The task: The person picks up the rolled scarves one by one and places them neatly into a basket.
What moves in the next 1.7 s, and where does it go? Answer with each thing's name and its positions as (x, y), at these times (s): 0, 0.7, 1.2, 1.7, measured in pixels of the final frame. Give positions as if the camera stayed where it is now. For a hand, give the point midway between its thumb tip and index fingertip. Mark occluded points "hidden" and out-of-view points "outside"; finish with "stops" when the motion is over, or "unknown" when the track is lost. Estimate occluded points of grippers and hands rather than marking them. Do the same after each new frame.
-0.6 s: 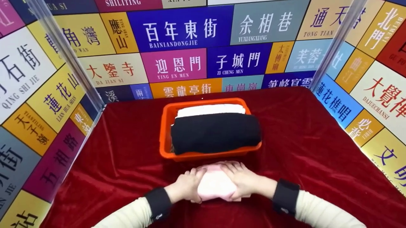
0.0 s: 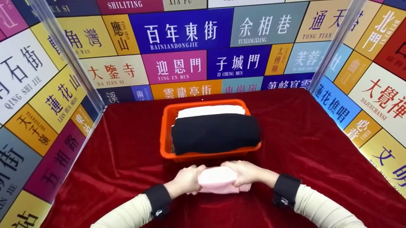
rolled pink scarf: (219, 180) (226, 141) (213, 106) (213, 106)
left hand: (206, 177) (211, 136) (202, 101) (208, 103)
right hand: (232, 173) (242, 133) (225, 100) (222, 100)

